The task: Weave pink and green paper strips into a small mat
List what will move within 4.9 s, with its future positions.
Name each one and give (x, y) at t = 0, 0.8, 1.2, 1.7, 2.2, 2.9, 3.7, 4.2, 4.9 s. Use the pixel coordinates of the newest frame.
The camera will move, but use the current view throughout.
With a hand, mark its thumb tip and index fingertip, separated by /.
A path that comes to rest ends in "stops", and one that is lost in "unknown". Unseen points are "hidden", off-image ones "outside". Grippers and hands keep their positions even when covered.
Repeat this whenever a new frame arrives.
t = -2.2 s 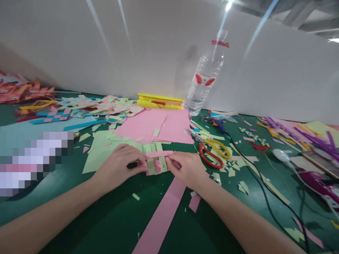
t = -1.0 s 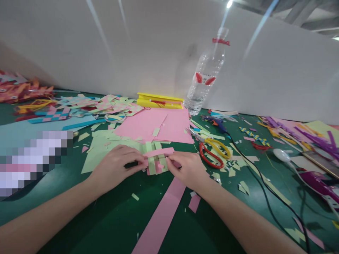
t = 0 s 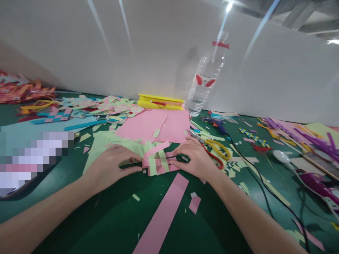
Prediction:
left hand: (142, 167)/(140, 162) (143, 161)/(142, 160) (142, 162)/(142, 161) (144, 165)/(145, 166) (142, 166)/(146, 167) (143, 166)/(143, 165) (144, 170)/(146, 168) (143, 169)/(148, 170) (146, 176)/(146, 169)
right hand: (170, 163)/(172, 158) (162, 176)/(162, 159) (161, 174)/(162, 156) (159, 175)/(159, 159) (159, 176)/(159, 155) (167, 172)/(166, 148) (168, 173)/(165, 155) (160, 174)/(159, 159) (164, 176)/(166, 159)

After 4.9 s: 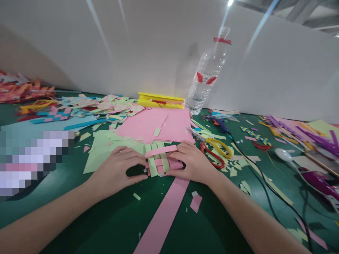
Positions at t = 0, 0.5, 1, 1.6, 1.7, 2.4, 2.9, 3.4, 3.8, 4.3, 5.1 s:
short pink paper strip: (161, 150) (162, 150) (161, 149) (162, 152) (162, 152) (160, 153) (160, 154) (163, 154) (166, 155) (165, 150) (164, 147)
left hand: (147, 174)/(147, 168) (147, 172)/(151, 169) (144, 166)/(150, 164) (146, 175)/(153, 174) (146, 175)/(154, 174) (140, 158)/(143, 158) (147, 167)/(150, 154) (148, 168)/(156, 156) (149, 170)/(156, 162) (148, 170)/(154, 157) (144, 154)/(150, 149)
right hand: (165, 174)/(167, 158) (162, 176)/(166, 159) (164, 170)/(168, 156) (165, 172)/(157, 162) (165, 173)/(156, 162) (174, 151)/(175, 149) (168, 162)/(168, 156) (169, 159)/(168, 154) (175, 155)/(170, 145) (179, 150)/(172, 142) (170, 134)/(168, 140)

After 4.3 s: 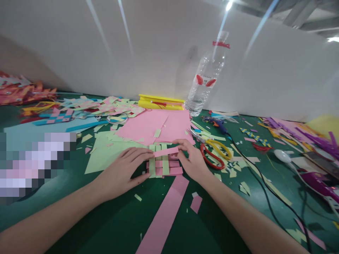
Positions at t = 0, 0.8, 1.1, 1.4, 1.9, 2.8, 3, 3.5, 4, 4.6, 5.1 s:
short pink paper strip: (166, 152) (165, 148) (165, 149) (164, 150) (158, 143) (157, 157) stops
left hand: (149, 172)/(155, 158) (145, 156)/(151, 150) (156, 156)/(157, 150) (154, 156)/(156, 151) (153, 152)/(152, 144) (152, 170)/(149, 168) (152, 169)/(149, 168) (151, 166)/(153, 162) (151, 168)/(146, 167) (150, 168)/(152, 165) (150, 167)/(152, 164)
right hand: (179, 151)/(172, 143) (170, 136)/(169, 141) (172, 134)/(169, 142) (171, 138)/(167, 146) (181, 144)/(183, 143) (162, 159)/(153, 158) (163, 159)/(154, 158) stops

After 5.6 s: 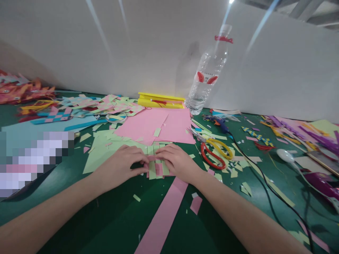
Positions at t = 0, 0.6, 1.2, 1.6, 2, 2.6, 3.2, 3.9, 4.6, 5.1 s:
left hand: (149, 169)/(146, 168) (148, 167)/(145, 167) (150, 171)/(153, 166) (147, 167)/(147, 168) (147, 170)/(147, 156) (150, 165)/(155, 156) (146, 167)/(145, 166) (153, 167)/(151, 162) (146, 160)/(147, 163) (146, 147)/(149, 153)

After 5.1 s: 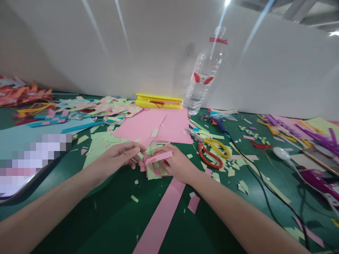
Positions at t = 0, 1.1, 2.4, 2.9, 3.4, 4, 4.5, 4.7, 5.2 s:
left hand: (143, 148)/(147, 154) (152, 166)/(153, 162) (155, 160)/(148, 170) (146, 159)/(141, 164) (144, 160)/(138, 165) (142, 163)/(149, 170) (147, 169)/(152, 169) (147, 169)/(152, 169) (147, 168)/(152, 165)
right hand: (161, 159)/(152, 158) (169, 155)/(161, 152) (155, 163)/(154, 152) (157, 173)/(151, 158) (156, 175)/(152, 158) (157, 175)/(151, 158) (158, 178)/(162, 171) (158, 176)/(163, 169) (159, 176)/(164, 174)

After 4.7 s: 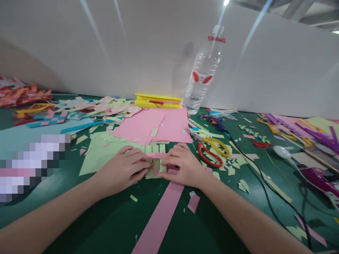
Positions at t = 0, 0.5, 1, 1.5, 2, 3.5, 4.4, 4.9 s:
left hand: (146, 168)/(151, 168) (146, 167)/(151, 165) (148, 166)/(153, 162) (146, 166)/(154, 164) (146, 163)/(148, 159) (149, 166)/(145, 167) (149, 165)/(143, 170) (149, 165)/(143, 170)
right hand: (157, 175)/(162, 168) (157, 175)/(163, 173) (157, 174)/(165, 173) (158, 173)/(164, 172) (157, 174)/(164, 173) (165, 166)/(169, 174) (163, 168)/(166, 175) (163, 169)/(167, 176)

